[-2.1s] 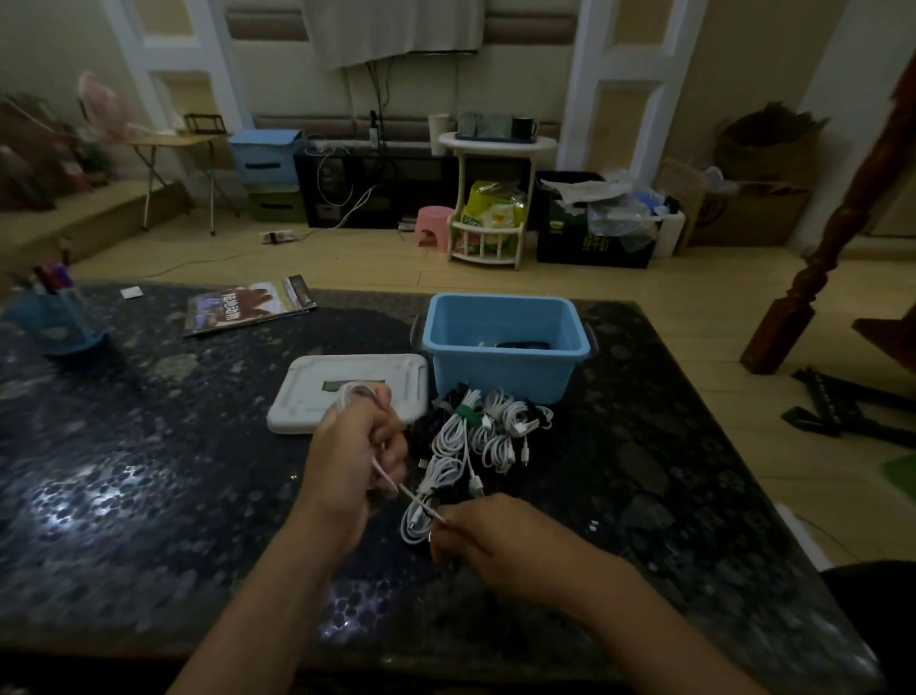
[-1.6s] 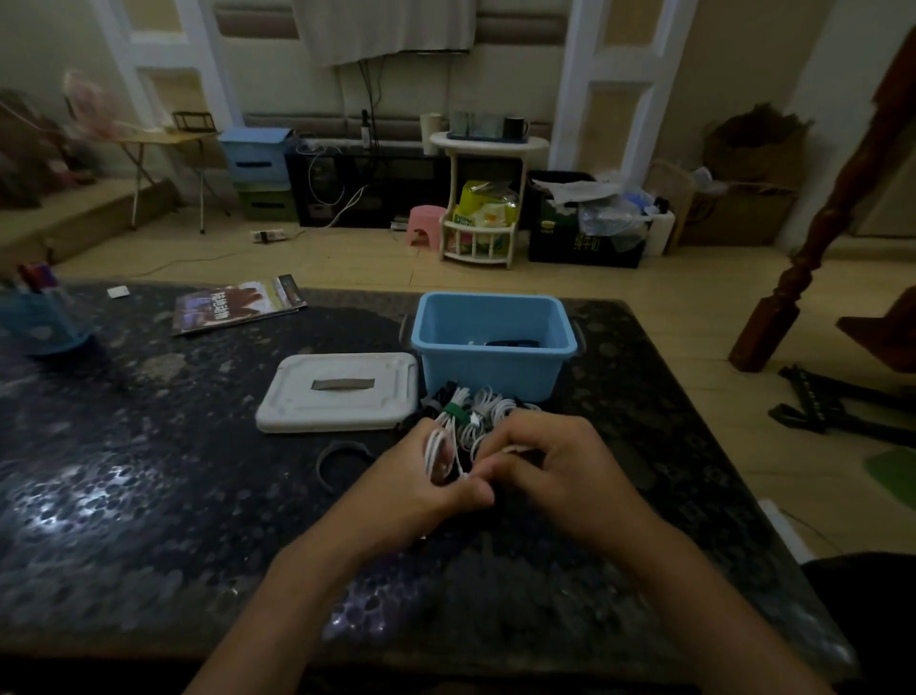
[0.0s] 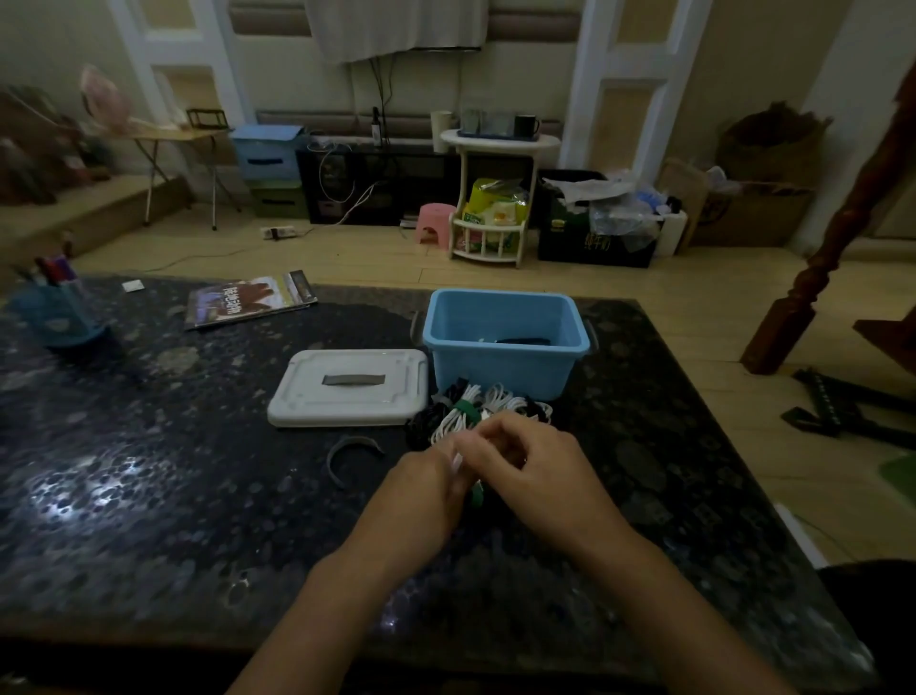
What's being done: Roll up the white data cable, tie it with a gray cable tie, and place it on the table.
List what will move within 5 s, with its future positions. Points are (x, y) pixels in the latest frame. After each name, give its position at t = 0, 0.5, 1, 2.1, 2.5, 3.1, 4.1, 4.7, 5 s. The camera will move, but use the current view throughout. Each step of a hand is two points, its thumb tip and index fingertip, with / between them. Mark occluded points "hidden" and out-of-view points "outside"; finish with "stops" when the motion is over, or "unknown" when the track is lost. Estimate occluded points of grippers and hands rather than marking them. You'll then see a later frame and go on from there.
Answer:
white data cable: (458, 464) (466, 473) (456, 482) (355, 497) (320, 557) (298, 519) (527, 425) (562, 422) (563, 418)
gray cable tie: (353, 443) (353, 443) (353, 443) (353, 443) (345, 442) (326, 446) (558, 435) (545, 427) (537, 423)
left hand: (477, 456)/(487, 456) (504, 484)/(514, 461) (497, 496)/(492, 481) (355, 507)/(362, 503) (326, 570)/(308, 580) (308, 527)/(288, 539) (553, 428)/(542, 453) (573, 452)/(562, 461) (554, 403)/(557, 445)
right hand: (463, 433)/(465, 448) (469, 454)/(460, 444) (458, 454)/(470, 465) (346, 462)/(344, 460) (361, 440)/(358, 428) (351, 438)/(339, 436) (590, 426)/(570, 427) (563, 433)/(569, 447) (554, 443)/(557, 456)

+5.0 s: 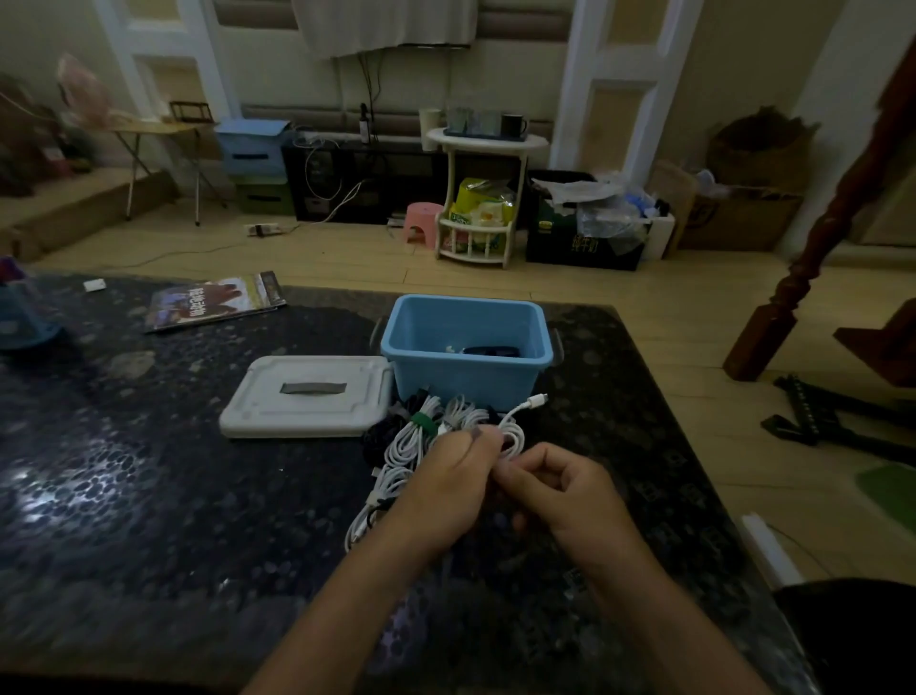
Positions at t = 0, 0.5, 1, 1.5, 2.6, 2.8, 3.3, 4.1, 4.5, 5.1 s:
white data cable: (504, 441) (497, 451) (512, 461) (506, 458) (500, 479) (494, 478) (504, 495) (508, 500) (502, 500) (502, 505)
gray cable tie: (480, 444) (465, 436) hidden hidden hidden hidden (523, 444) (519, 445) (516, 449) (499, 463)
left hand: (497, 425)/(494, 471) (490, 429)/(485, 453) (501, 445)/(525, 438) (500, 451)/(483, 451) (492, 455)/(483, 464) (486, 455)/(474, 462) (513, 479)/(483, 460) (512, 490)/(497, 484) (494, 473)/(484, 482) (495, 473)/(485, 487)
right hand: (493, 467)/(497, 481) (483, 483)/(486, 486) (505, 463)/(491, 455) (499, 459)/(490, 436) (497, 469)/(503, 455) (519, 453)/(575, 374) (509, 456)/(509, 450) (507, 462)/(506, 474) (516, 458)/(508, 432) (505, 472)/(501, 457)

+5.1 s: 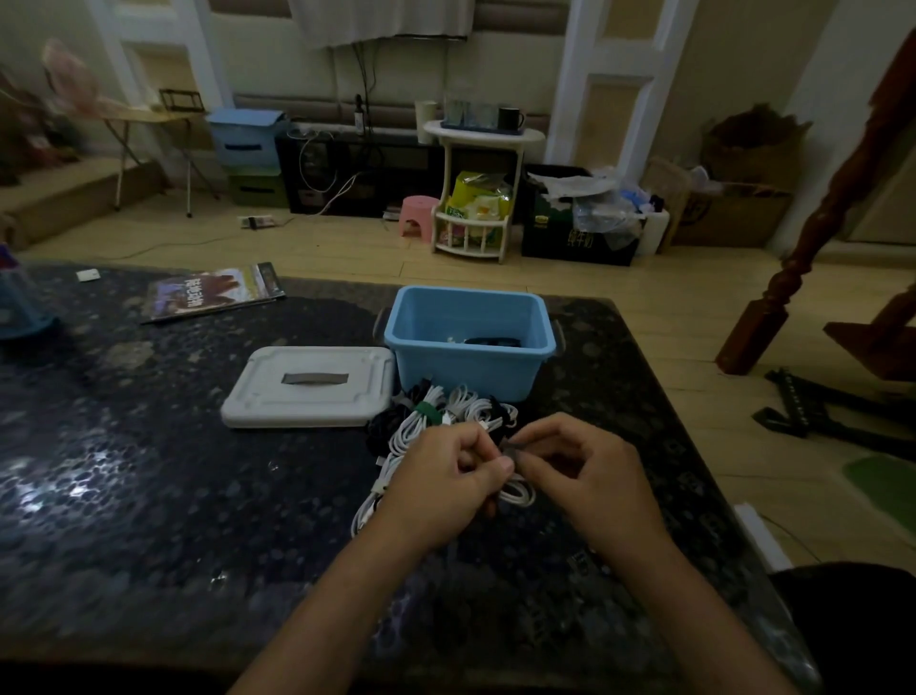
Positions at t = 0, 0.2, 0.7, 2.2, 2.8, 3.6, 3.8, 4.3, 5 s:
white data cable: (511, 490) (507, 484) (518, 493) (538, 510) (530, 507) (539, 509) (543, 511) (461, 456) (487, 480)
gray cable tie: (508, 449) (501, 447) (512, 463) (542, 459) (517, 446) (536, 453) (539, 454) (515, 451) (507, 438)
left hand: (504, 459)/(495, 472) (498, 457)/(490, 470) (516, 463)/(505, 447) (560, 501)/(525, 495) (537, 499)/(510, 488) (530, 489)/(514, 502) (537, 487)/(520, 504) (491, 475)/(480, 449) (515, 493)/(515, 481)
right hand: (514, 457)/(510, 443) (518, 455)/(506, 444) (517, 453)/(514, 455) (548, 404)/(538, 413) (513, 445)/(515, 423) (546, 417)/(547, 416) (552, 415)/(550, 417) (533, 424)/(533, 422) (501, 434)/(506, 437)

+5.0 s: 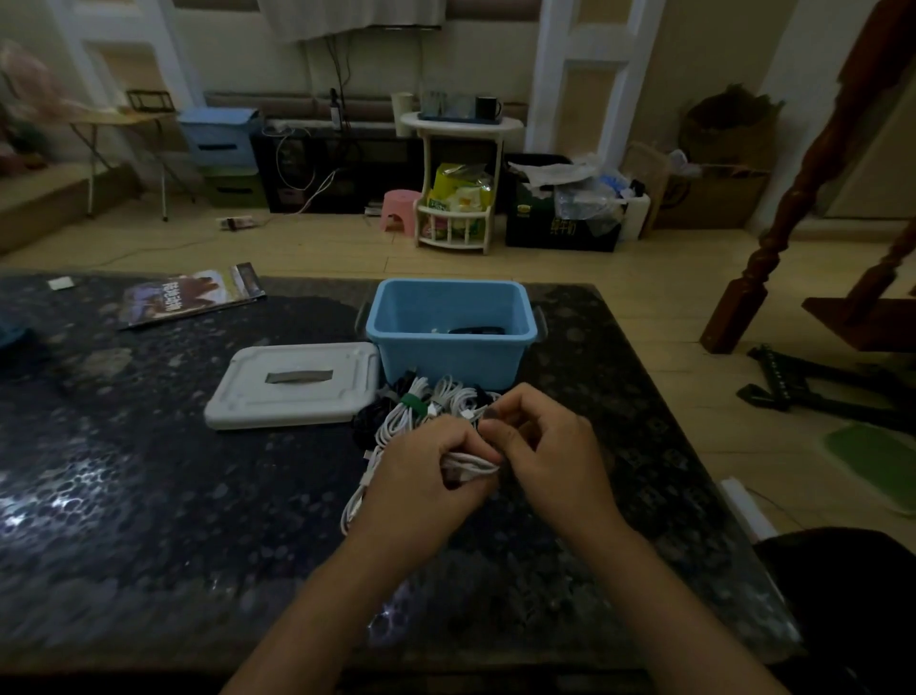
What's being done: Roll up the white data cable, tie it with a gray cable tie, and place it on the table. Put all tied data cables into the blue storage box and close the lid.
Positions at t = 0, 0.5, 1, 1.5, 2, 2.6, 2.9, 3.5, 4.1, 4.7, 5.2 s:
white data cable: (469, 464) (475, 479) (451, 461) (457, 464) (460, 457) (463, 450) (456, 442) (474, 429) (475, 452) (490, 423) (474, 280)
gray cable tie: (488, 423) (498, 452) (480, 426) (476, 427) (478, 428) (482, 428) (469, 436) (488, 420) (475, 450) (491, 416) hidden
black cable with green tie: hidden hidden hidden hidden hidden hidden hidden (417, 492) (417, 492) (405, 461) (435, 287)
left hand: (497, 476)/(496, 464) (487, 448)/(495, 464) (482, 468)/(466, 447) (483, 458)/(455, 452) (472, 454)/(484, 458) (484, 443)/(473, 422) (464, 450)/(474, 437) (375, 430)/(364, 423) (398, 468)/(397, 436) (410, 475)/(422, 454) (420, 300)/(417, 293)
right hand: (482, 419)/(488, 422) (484, 406)/(491, 413) (472, 433)/(479, 432) (469, 435)/(471, 433) (469, 432)/(460, 418) (478, 434)/(490, 384) (463, 441)/(474, 392) (481, 418)/(519, 369) (459, 450)/(489, 395) (480, 413)/(499, 370) (474, 292)/(476, 269)

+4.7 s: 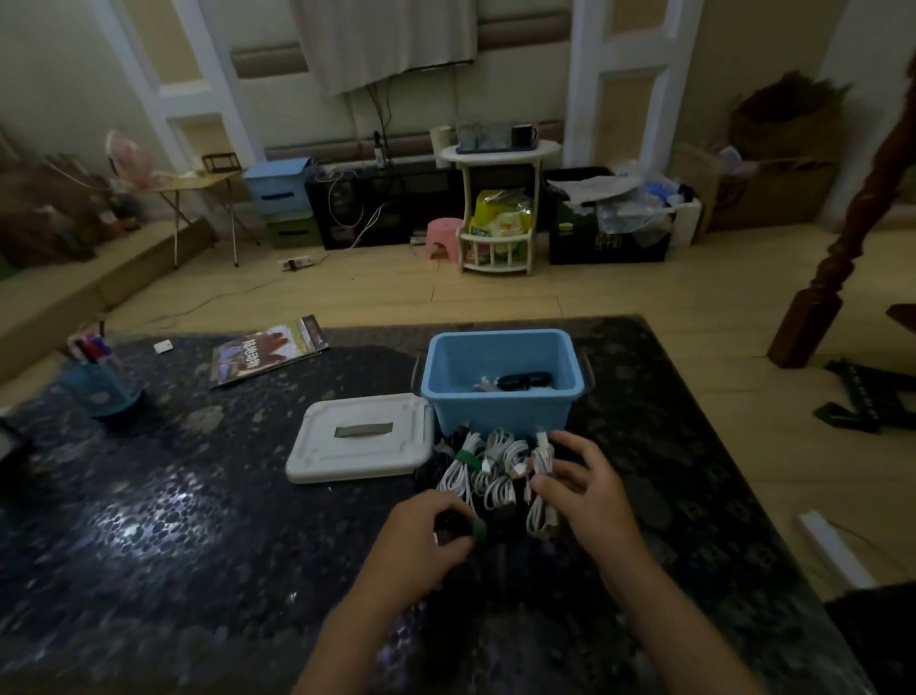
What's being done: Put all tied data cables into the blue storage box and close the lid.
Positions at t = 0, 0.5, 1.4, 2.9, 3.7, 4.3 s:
white data cable: (541, 490) (519, 336) hidden hidden hidden hidden
black cable with green tie: (464, 527) (482, 347) hidden hidden hidden hidden
long white cable bundle: (432, 544) (432, 544) (442, 531) (494, 373) hidden hidden
black cable with pale tie: hidden (541, 449) (532, 465) (535, 378) (535, 378) hidden
white cable with wide green tie: (464, 466) (464, 466) (464, 466) (464, 466) (461, 457) (483, 311)
small white cable with green tie: (498, 489) (498, 489) (498, 489) (498, 489) (526, 485) (529, 334)
left hand: (469, 540)/(478, 521) (468, 359)/(466, 353) (453, 530)/(420, 488) (462, 429)/(456, 427) (462, 462)/(454, 453) (477, 328)/(472, 305)
right hand: (530, 480)/(547, 437) (519, 348)/(520, 325) (546, 481)/(525, 427) (511, 404)/(512, 399) (528, 481)/(525, 482) (530, 351)/(523, 315)

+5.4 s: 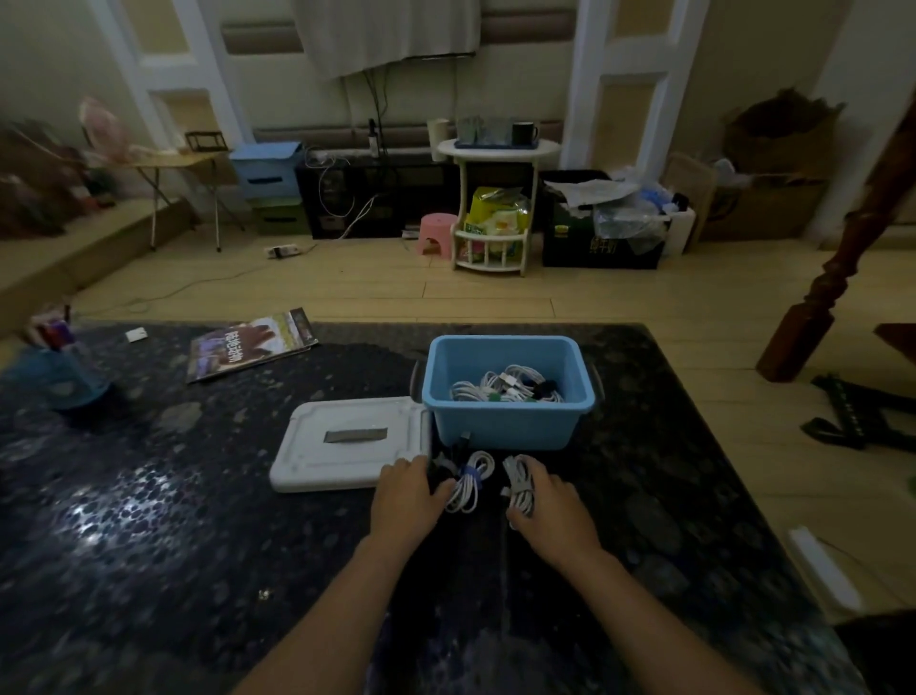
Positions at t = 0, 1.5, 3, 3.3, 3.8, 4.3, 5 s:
white cable with gray tie: (520, 486) (531, 378) hidden hidden hidden hidden hidden
white cable with blue tie: (469, 480) (469, 480) (515, 374) (528, 372) (531, 374) (505, 364) (523, 375)
small black cable bundle: (442, 470) (490, 390) hidden hidden hidden hidden hidden
large black cable bundle: (427, 489) (427, 489) (436, 370) (502, 348) (504, 367) (479, 376) (479, 376)
white lid with gray handle: (353, 440) (353, 440) (353, 440) (353, 440) (353, 440) (353, 440) (319, 402)
left hand: (451, 477)/(427, 461) (478, 386)/(491, 386) (424, 379)/(435, 380) (480, 354)/(491, 347) (493, 368)/(469, 377) (381, 385)/(386, 372) (316, 393)/(310, 392)
right hand: (509, 506)/(523, 453) (547, 380)/(536, 372) (537, 386)/(519, 372) (541, 385)/(529, 381) (540, 375)/(529, 367) (504, 364)/(491, 355) (540, 395)/(528, 380)

